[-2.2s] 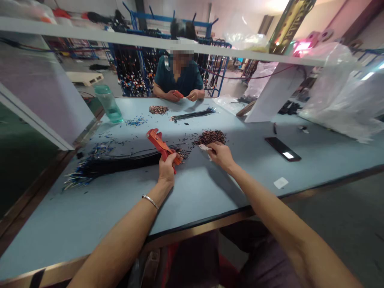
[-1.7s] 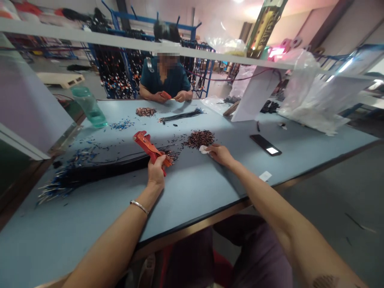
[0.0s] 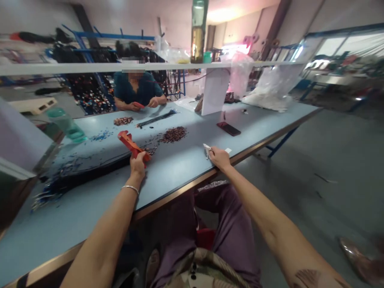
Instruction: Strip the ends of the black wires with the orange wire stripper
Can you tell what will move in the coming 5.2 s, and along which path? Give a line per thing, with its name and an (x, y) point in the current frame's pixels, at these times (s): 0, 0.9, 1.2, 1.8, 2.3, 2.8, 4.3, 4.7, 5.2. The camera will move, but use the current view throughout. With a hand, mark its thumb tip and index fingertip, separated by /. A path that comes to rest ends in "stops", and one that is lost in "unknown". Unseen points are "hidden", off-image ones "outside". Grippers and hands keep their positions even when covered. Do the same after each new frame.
orange and red wire stripper: (132, 146) (135, 145) (135, 145) (136, 145) (145, 146) (145, 145) (182, 144) stops
crumpled white tissue: (208, 150) (209, 147) (233, 144) (209, 137) (211, 140) stops
left hand: (145, 151)/(145, 151) (147, 151)/(144, 149) (148, 151)/(145, 149) (148, 152)/(147, 151) (155, 153)/(155, 151) (155, 152)/(155, 151) (126, 156)/(128, 157) (127, 155)/(129, 157) (41, 90)/(48, 92)
right hand: (211, 151)/(211, 152) (213, 146)/(211, 146) (232, 145)/(232, 146) (211, 139)/(210, 136) (187, 160)/(185, 161) (193, 145)/(193, 141) (179, 146)/(179, 145) stops

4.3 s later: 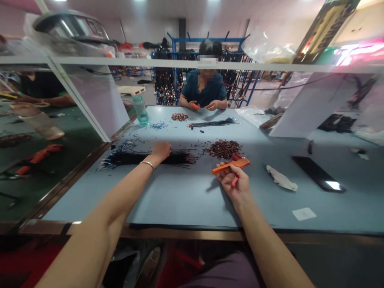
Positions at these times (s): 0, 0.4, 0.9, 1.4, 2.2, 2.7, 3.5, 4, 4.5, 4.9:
orange and red wire stripper: (234, 165) (233, 164) (231, 165) (249, 158) (246, 159) (230, 162) (206, 166) (223, 159) (218, 163) (217, 163)
single black wire with blue end: hidden hidden (143, 101) (167, 184) (178, 178) (167, 188) (148, 198) (170, 181) stops
left hand: (170, 150)/(172, 151) (171, 149)/(172, 152) (128, 74)/(133, 76) (204, 163)/(205, 165) (206, 170)/(208, 167) (205, 165)/(207, 166) (212, 167)/(209, 159) (198, 157)/(199, 160) (203, 162)/(205, 162) (204, 163)/(206, 164)
right hand: (229, 166)/(229, 164) (228, 165)/(227, 163) (226, 166)/(226, 165) (233, 161)/(236, 153) (234, 165)/(236, 157) (219, 173)/(216, 163) (215, 178)/(213, 163) (218, 175)/(215, 166) (215, 179)/(210, 170) (214, 180)/(211, 170)

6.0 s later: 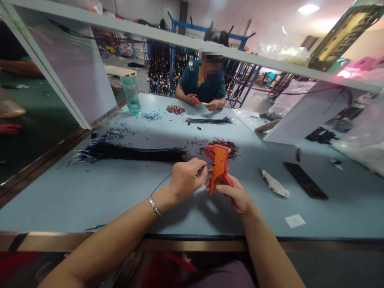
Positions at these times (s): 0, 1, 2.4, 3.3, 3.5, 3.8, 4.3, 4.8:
orange and red wire stripper: (219, 167) (212, 168) (210, 167) (215, 164) (229, 160) (220, 166) (217, 170) (217, 170)
single black wire with blue end: (160, 186) (166, 185) (143, 198) (150, 193) (150, 193) (126, 204) (125, 206) (121, 207)
left hand: (204, 167)/(206, 169) (205, 166)/(208, 166) (213, 168)/(211, 168) (208, 165)/(209, 167) (206, 164)/(205, 166) (198, 156)/(198, 157) (200, 157)/(200, 159) (199, 158)/(201, 159)
right hand: (215, 186)/(209, 174) (214, 182)/(212, 166) (217, 181)/(212, 173) (220, 178)/(217, 172) (221, 175)/(219, 166) (221, 182)/(211, 176) (219, 185)/(208, 179) (218, 184)/(209, 181)

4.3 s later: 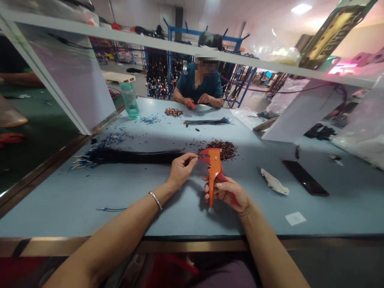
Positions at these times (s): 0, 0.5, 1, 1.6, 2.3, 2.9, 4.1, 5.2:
orange and red wire stripper: (215, 170) (215, 171) (215, 171) (214, 171) (226, 165) (207, 169) (206, 170) (220, 164)
single black wire with blue end: (125, 209) (121, 210) (117, 213) (118, 212) (128, 208) (141, 201) (137, 203) (145, 200)
left hand: (198, 159)/(198, 160) (197, 159)/(199, 160) (196, 159)/(199, 159) (195, 159)/(199, 159) (199, 161)/(199, 163) (207, 166)/(205, 168) (208, 170)/(205, 170) (205, 168)/(205, 171)
right hand: (217, 185)/(206, 180) (216, 185)/(208, 182) (213, 184)/(210, 185) (210, 185)/(211, 187) (221, 173)/(217, 171) (210, 182)/(208, 169) (211, 182)/(209, 171) (214, 176)/(214, 175)

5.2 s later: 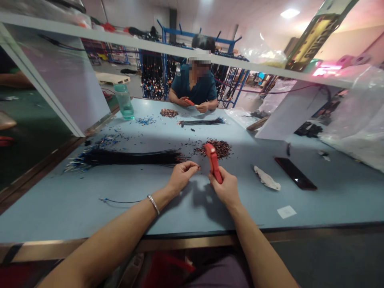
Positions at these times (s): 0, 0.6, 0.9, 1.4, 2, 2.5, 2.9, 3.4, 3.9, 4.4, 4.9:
orange and red wire stripper: (214, 162) (210, 168) (208, 169) (208, 170) (209, 171) (209, 171) (209, 171) (208, 171) (208, 170) (215, 166) (216, 162)
single black wire with blue end: (141, 201) (133, 202) (132, 203) (130, 203) (126, 206) (125, 206) (124, 207) (124, 207) (126, 205) (134, 203) (144, 198)
left hand: (200, 167)/(200, 169) (192, 158)/(192, 160) (192, 159)/(192, 161) (192, 159)/(192, 161) (191, 159)/(192, 161) (190, 159)/(192, 162) (190, 159)/(192, 162) (190, 160)/(192, 162) (190, 160)/(191, 163) (191, 160)/(192, 162) (198, 165)/(197, 168)
right hand: (208, 174)/(209, 174) (210, 183)/(203, 179) (209, 186)/(202, 182) (209, 186)/(202, 183) (206, 185)/(204, 185) (206, 186)/(204, 186) (205, 185)/(204, 186) (205, 184)/(206, 186) (204, 184)/(207, 187) (211, 177)/(209, 178) (208, 175)/(209, 173)

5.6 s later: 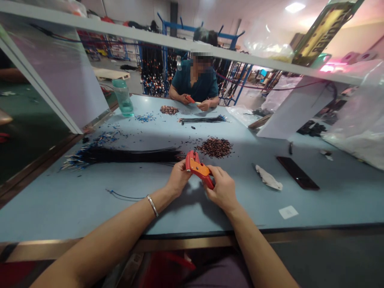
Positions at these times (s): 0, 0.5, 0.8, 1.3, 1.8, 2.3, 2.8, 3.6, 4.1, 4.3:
orange and red wire stripper: (200, 169) (200, 168) (201, 169) (201, 169) (201, 170) (206, 167) (214, 164) (209, 170) stops
single black wire with blue end: (142, 198) (135, 201) (134, 203) (133, 202) (130, 201) (141, 196) (138, 197) (133, 201) stops
left hand: (202, 167)/(198, 165) (201, 168)/(199, 167) (198, 170)/(199, 167) (200, 170)/(199, 169) (201, 170)/(198, 171) (200, 166)/(200, 167) (192, 159)/(192, 159) stops
right hand: (206, 181)/(204, 168) (207, 179)/(205, 167) (207, 180)/(205, 168) (208, 181)/(206, 174) (210, 181)/(207, 176) (210, 177)/(208, 173) (212, 179)/(205, 176) (210, 187)/(203, 184) stops

